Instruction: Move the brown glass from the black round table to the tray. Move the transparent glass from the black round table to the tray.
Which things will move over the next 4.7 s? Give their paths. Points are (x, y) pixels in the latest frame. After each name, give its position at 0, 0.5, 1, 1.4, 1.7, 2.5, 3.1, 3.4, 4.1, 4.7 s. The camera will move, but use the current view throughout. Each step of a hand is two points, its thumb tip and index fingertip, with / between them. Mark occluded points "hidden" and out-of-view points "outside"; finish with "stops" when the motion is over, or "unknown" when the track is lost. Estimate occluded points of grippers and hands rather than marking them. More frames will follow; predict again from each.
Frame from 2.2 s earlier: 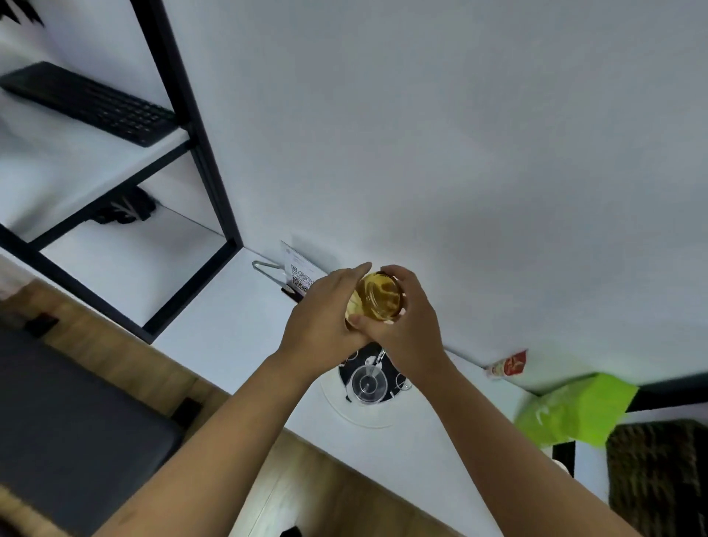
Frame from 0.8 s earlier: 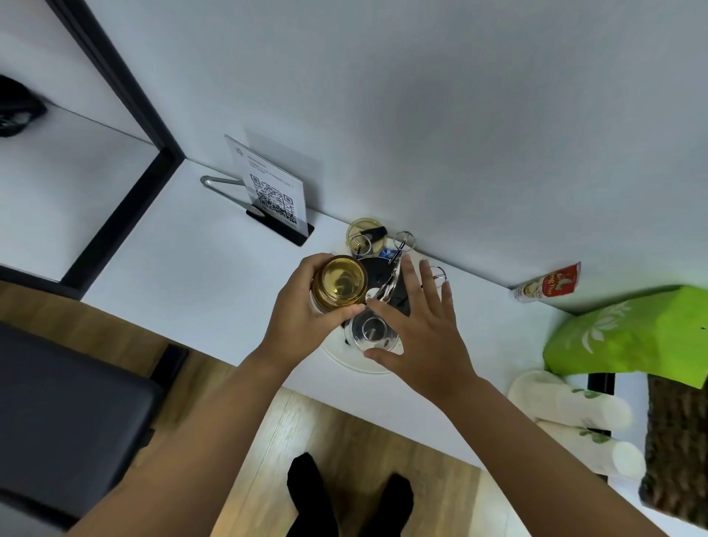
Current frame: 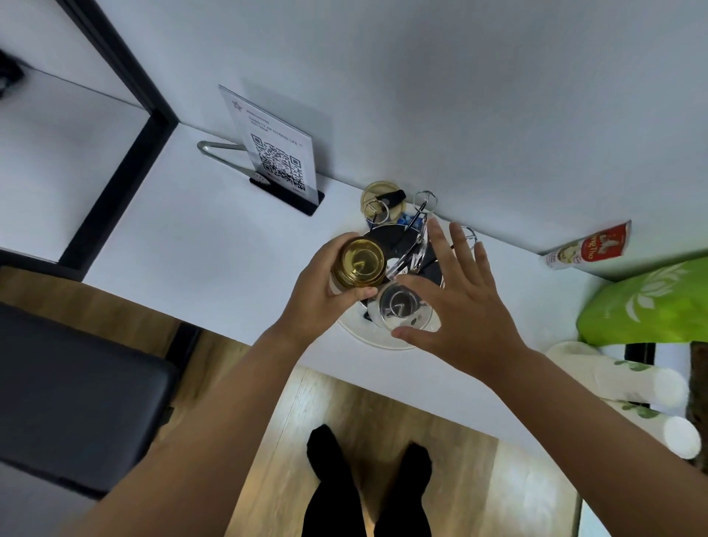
left hand: (375, 290)/(359, 239) (373, 295)/(353, 229) (375, 296)/(349, 228) (403, 335)/(385, 272) (409, 339)/(391, 279) (396, 327)/(383, 275) (401, 341)/(389, 277) (498, 360)/(485, 272) unknown
right hand: (392, 327)/(400, 280) (390, 331)/(398, 282) (398, 339)/(405, 277) (408, 345)/(426, 278) (417, 338)/(425, 282) (435, 316)/(425, 285) (445, 332)/(456, 279) (533, 363)/(565, 291) unknown

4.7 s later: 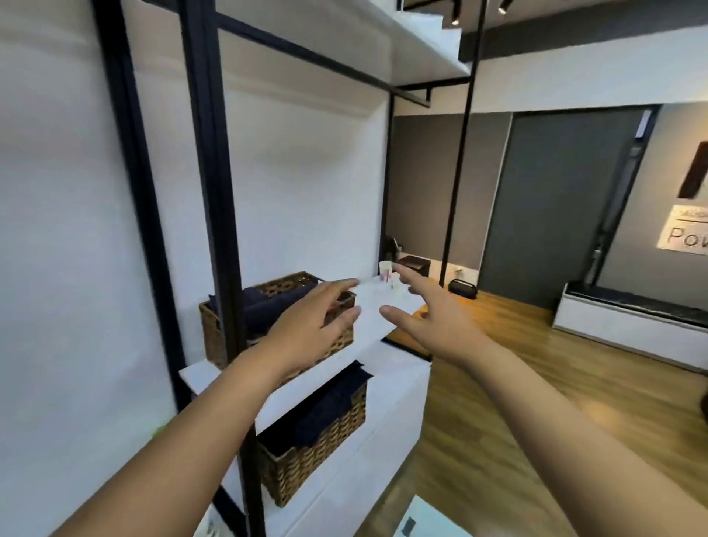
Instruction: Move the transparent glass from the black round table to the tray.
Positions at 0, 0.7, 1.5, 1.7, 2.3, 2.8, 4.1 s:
left hand: (359, 306)/(361, 276) (567, 280)/(575, 261) outside outside outside outside unknown
right hand: (381, 304)/(393, 257) (607, 279)/(647, 252) outside outside outside unknown

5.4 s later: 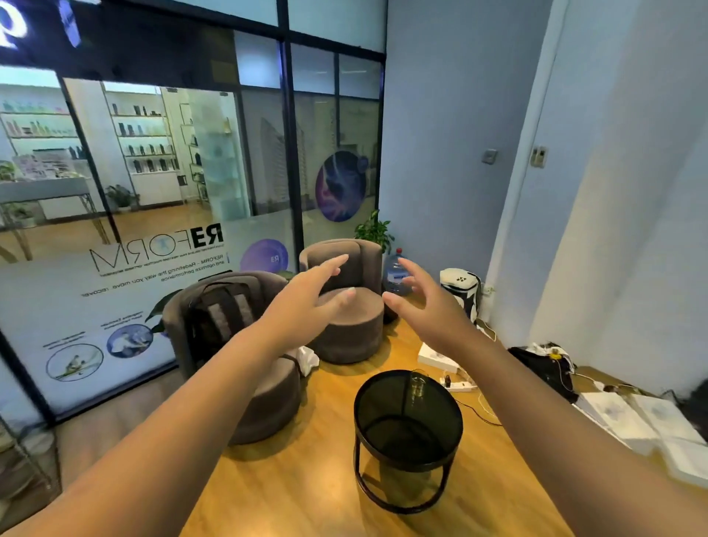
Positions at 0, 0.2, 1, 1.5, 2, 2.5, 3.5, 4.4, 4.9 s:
transparent, lightly tinted glass: (416, 387) (416, 387) (416, 387) (416, 387) (416, 387) (416, 387) (424, 381) (501, 270) (575, 252)
left hand: (353, 291)/(345, 252) (364, 266)/(362, 234) (420, 267)/(418, 246) (434, 281)/(433, 260) (431, 314)/(433, 298) (427, 362)/(430, 345) (425, 381)/(431, 370) (496, 274)/(516, 260) (586, 249)/(621, 226)
right hand: (385, 291)/(401, 255) (386, 264)/(405, 237) (436, 264)/(452, 251) (446, 276)/(459, 268) (438, 300)/(451, 297) (436, 340)/(446, 341) (445, 363)/(454, 368) (482, 276)/(510, 267) (568, 259)/(601, 249)

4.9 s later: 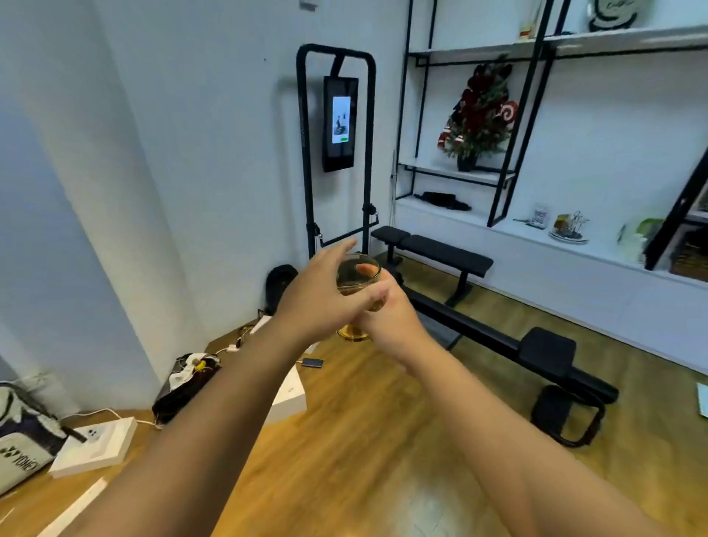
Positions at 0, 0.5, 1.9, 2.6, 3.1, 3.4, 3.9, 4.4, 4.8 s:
transparent, lightly tinted glass: (357, 292) (667, 265) outside outside outside outside outside outside outside
left hand: (401, 284)/(370, 230) (662, 251)/(619, 209) outside outside outside outside outside outside outside
right hand: (348, 305)/(360, 267) (642, 269)/(660, 244) outside outside outside outside outside outside (706, 168)/outside

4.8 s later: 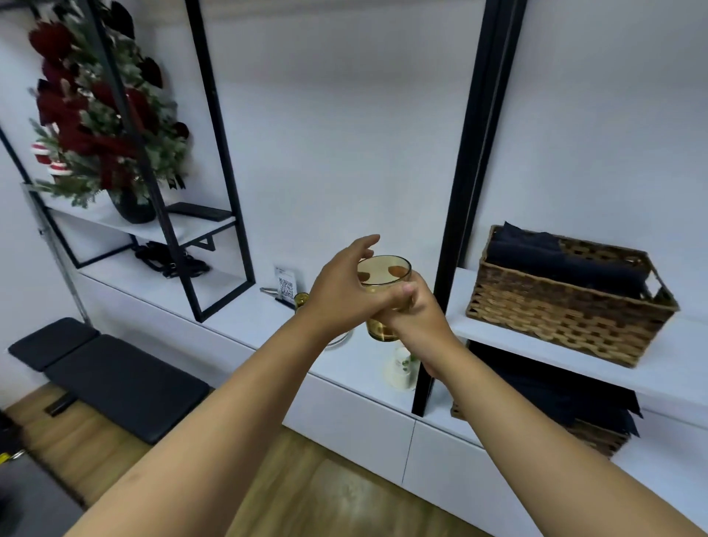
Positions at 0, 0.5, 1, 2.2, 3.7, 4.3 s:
transparent, lightly tinted glass: (384, 293) (351, 250) (334, 232) (336, 298) (326, 322) (325, 320)
left hand: (411, 284)/(380, 233) (369, 233)/(347, 212) (337, 215)/(318, 206) (306, 307)/(306, 294) (306, 318)/(306, 304) (304, 320)/(305, 305)
right hand: (368, 306)/(381, 276) (341, 249)/(347, 236) (349, 227)/(338, 233) (324, 292)/(340, 281) (320, 319)/(328, 305) (318, 318)/(327, 301)

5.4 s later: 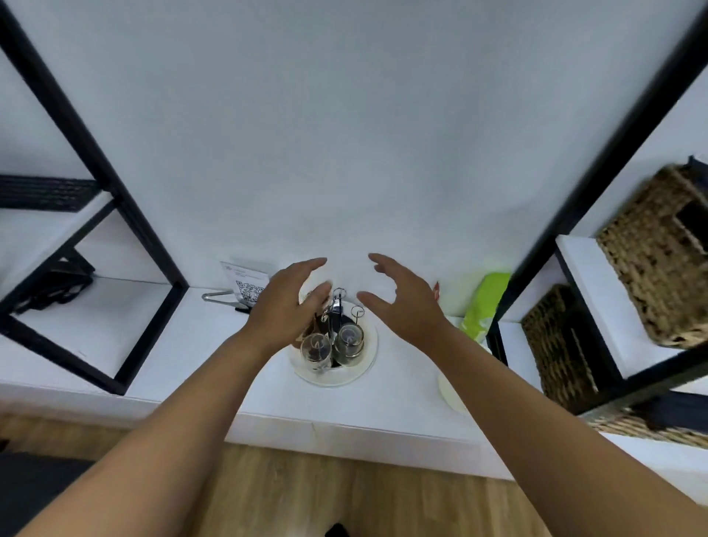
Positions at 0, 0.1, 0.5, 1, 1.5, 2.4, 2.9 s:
left hand: (325, 284)/(323, 259) (321, 289)/(319, 261) (283, 332)/(287, 286) (241, 340)/(249, 305) (275, 340)/(276, 311) (305, 329)/(303, 308) (306, 335)/(305, 314)
right hand: (363, 295)/(374, 258) (369, 301)/(382, 259) (363, 342)/(379, 288) (297, 348)/(323, 308) (294, 353)/(324, 318) (322, 319)/(337, 307) (326, 321)/(339, 309)

